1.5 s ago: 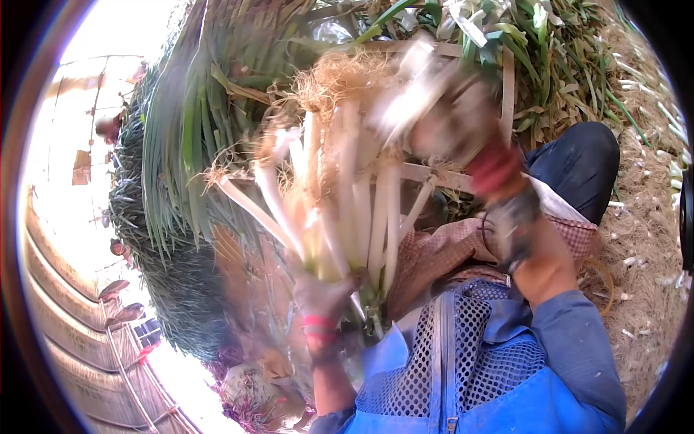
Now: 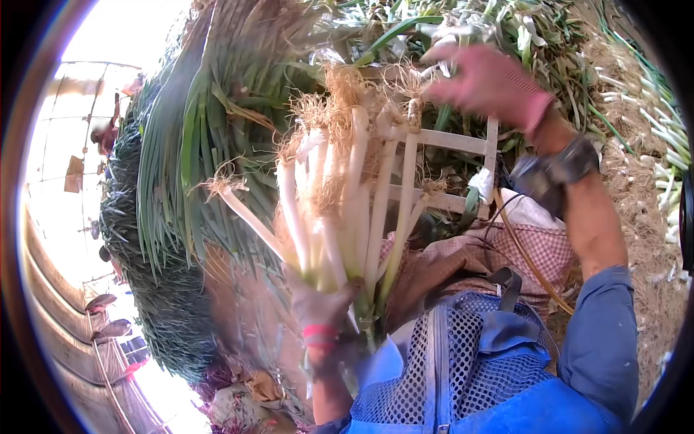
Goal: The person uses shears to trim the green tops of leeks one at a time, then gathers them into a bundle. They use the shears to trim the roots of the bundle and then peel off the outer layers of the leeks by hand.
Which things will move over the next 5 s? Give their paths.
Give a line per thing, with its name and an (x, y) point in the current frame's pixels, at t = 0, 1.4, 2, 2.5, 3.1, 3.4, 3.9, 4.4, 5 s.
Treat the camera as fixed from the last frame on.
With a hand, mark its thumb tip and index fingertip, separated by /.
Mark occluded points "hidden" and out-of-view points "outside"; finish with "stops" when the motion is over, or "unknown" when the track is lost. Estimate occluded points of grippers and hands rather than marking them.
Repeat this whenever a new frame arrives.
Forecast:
bundle of peeled leeks: (334, 239) (341, 240) (409, 228) (371, 256) (401, 231) (401, 226) (389, 211) (380, 209) (379, 221)
left hand: (354, 279)/(290, 261) (343, 283)/(306, 233) (392, 273)/(345, 205) (418, 242)/(374, 206) (477, 290)/(490, 285) (446, 261)/(459, 250) (379, 259)/(415, 228) (366, 256)/(402, 222) (399, 264)/(434, 254)
right hand: (433, 77)/(439, 50) (366, 254)/(345, 225) (446, 273)/(436, 262) (328, 244)/(341, 211) (344, 206)/(385, 174) (353, 201)/(385, 171) (364, 201)/(393, 191) (392, 209)/(408, 170) (404, 245)/(419, 204)

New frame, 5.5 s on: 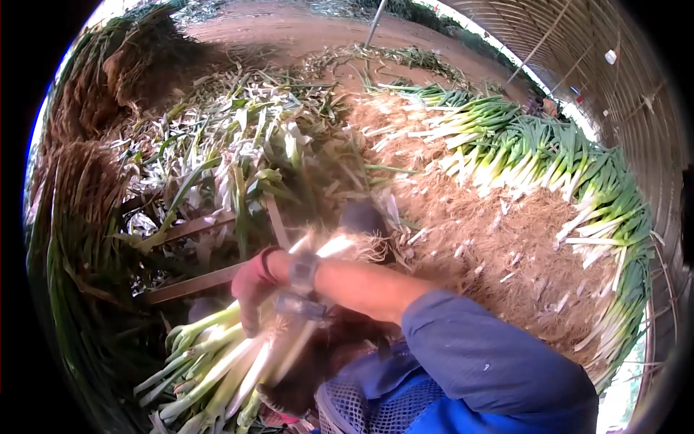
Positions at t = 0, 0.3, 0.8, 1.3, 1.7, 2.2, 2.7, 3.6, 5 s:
bundle of peeled leeks: (239, 353) (236, 356) (238, 261) (454, 73) (469, 121) (469, 121) (469, 121) hidden hidden
left hand: (246, 346)/(255, 339) (247, 321)/(252, 318) (281, 238)/(273, 244) (515, 66)/(507, 70) (402, 131)/(394, 126) (294, 235)/(295, 237) (322, 310)/(323, 308) (292, 291)/(283, 295) (226, 430)/(218, 432)
right hand: (250, 332)/(248, 310) (250, 326)/(248, 321) (326, 186)/(318, 184) (511, 98)/(508, 96) (479, 139)/(472, 145) (430, 141)/(424, 147) (406, 246)/(400, 247) (311, 277)/(323, 270) (303, 267)/(307, 272)

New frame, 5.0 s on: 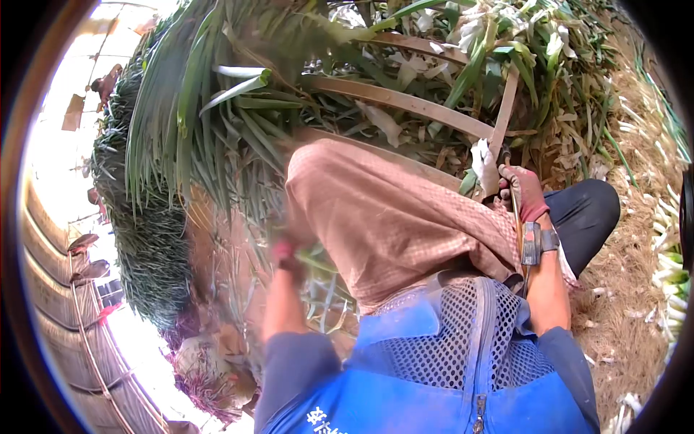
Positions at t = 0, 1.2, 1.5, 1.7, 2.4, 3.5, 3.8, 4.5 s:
metal trimming tool with hose: (507, 187) (506, 119) (523, 128) (526, 131) (477, 115) (471, 110) (470, 112) (445, 105)
bundle of unpeeled leeks: (201, 76) (201, 76) (201, 76) (201, 76) (220, 59) (247, 44) (246, 43) (259, 41)
left hand: (297, 229)/(289, 225) (521, 143)/(519, 143) (504, 133)/(495, 116) (341, 63)/(325, 41) (155, 64)/(136, 75) (179, 34)/(173, 41) (167, 34)/(180, 34) (192, 31)/(200, 44)
right hand: (502, 163)/(501, 171) (508, 175)/(542, 145) (517, 153)/(518, 135) (519, 151)/(521, 137) (468, 136)/(486, 113) (455, 130)/(482, 114) (453, 129)/(481, 113) (436, 125)/(448, 109)

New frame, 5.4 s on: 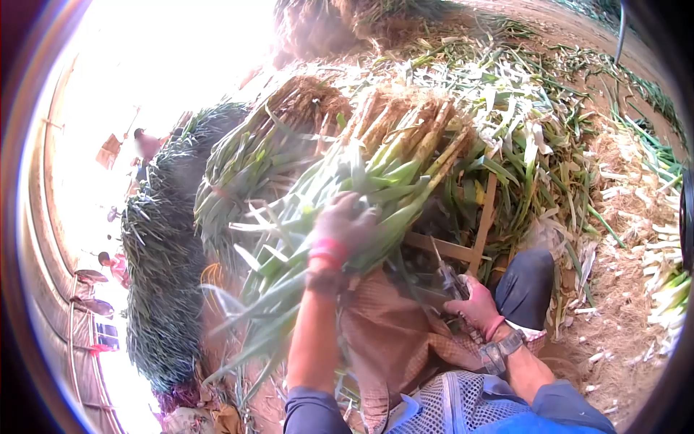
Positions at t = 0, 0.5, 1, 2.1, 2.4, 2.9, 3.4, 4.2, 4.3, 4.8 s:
metal trimming tool with hose: (451, 280) (464, 273) (459, 283) (443, 170) (472, 184) (456, 267) (460, 218) (467, 201) (475, 199) (487, 248)
bundle of unpeeled leeks: (352, 201) (360, 230) (384, 239) (383, 192) (382, 204) (366, 201) stops
single leek: hidden hidden hidden hidden hidden (434, 213) (435, 207) (442, 208) (441, 211) (491, 288)
left hand: (376, 213)/(355, 195) (416, 271)/(378, 269) (465, 283)/(449, 271) (417, 259)/(391, 230) (421, 251)/(393, 224) (456, 240)/(453, 239) (438, 210)/(430, 207) (443, 228)/(432, 207) (443, 235)/(433, 215) (481, 304)/(476, 299)
right hand: (447, 302)/(458, 275) (460, 291)/(465, 274) (460, 318)/(481, 283) (435, 176)/(446, 173) (460, 196)/(471, 193) (448, 299)/(473, 262) (460, 247)/(470, 216) (467, 227)/(479, 198) (473, 225)/(485, 198) (484, 281)/(495, 247)

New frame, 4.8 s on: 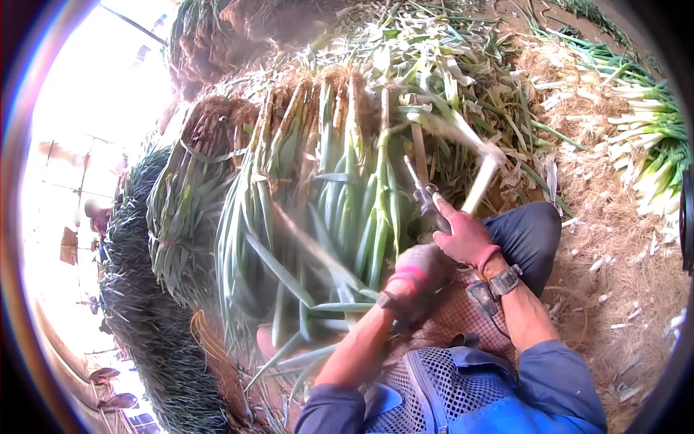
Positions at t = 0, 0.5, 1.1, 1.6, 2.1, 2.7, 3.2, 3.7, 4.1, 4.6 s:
metal trimming tool with hose: (426, 199) (403, 190) (388, 130) (403, 167) (411, 199) (381, 181) (369, 121) (388, 160) (433, 188) (393, 195)
single leek: (453, 237) (435, 255) (435, 255) (435, 255) hidden hidden hidden hidden hidden hidden
single leek: (382, 184) (377, 174) (378, 163) (385, 179) (444, 255) (436, 260) (436, 260) hidden hidden hidden
single leek: hidden hidden hidden hidden (355, 172) (351, 166) (355, 152) (362, 159) (431, 185) (432, 188)
left hand: (443, 258)/(437, 255) (384, 185)/(375, 179) (392, 173)/(373, 170) (391, 196)/(380, 195) (442, 275)/(434, 270) (369, 185)/(365, 184) (372, 172)/(361, 175) (375, 178)/(367, 181) (429, 217)/(419, 213) (372, 195)/(367, 189)
right hand: (436, 233)/(435, 194) (422, 222)/(416, 186) (400, 147)/(398, 121) (417, 194)/(413, 163) (424, 235)/(421, 194) (398, 207)/(392, 173) (380, 137)/(377, 113) (403, 187)/(397, 154) (441, 226)/(439, 186) (408, 225)/(402, 188)

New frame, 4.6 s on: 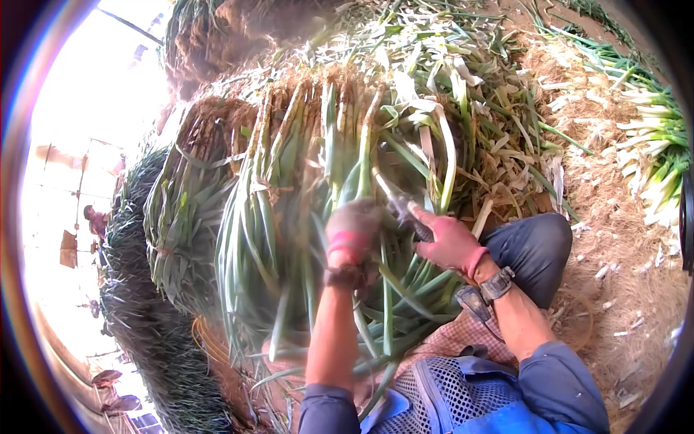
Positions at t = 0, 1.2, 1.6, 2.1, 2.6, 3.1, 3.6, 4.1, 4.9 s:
metal trimming tool with hose: (403, 208) (413, 226) (441, 233) (435, 210) (364, 206) (351, 137) (367, 172) (434, 233) (427, 163)
single leek: (361, 190) (374, 195) (415, 233) (459, 272) (424, 272) hidden hidden hidden hidden
single leek: hidden hidden hidden hidden (335, 181) (337, 174) (349, 181) (414, 213) (483, 260)
left hand: (381, 208)/(376, 200) (386, 217)/(371, 215) (421, 247)/(403, 246) (455, 270)/(441, 268) (351, 192)/(330, 187) (352, 189)/(331, 188) (365, 196)/(349, 200) (423, 232)/(413, 233) (478, 273)/(466, 266)
right hand: (420, 241)/(413, 201) (433, 256)/(429, 214) (453, 274)/(452, 228) (450, 247)/(446, 203) (378, 238)/(376, 199) (361, 154)/(362, 127) (381, 195)/(376, 160) (449, 269)/(443, 221) (446, 196)/(438, 161)

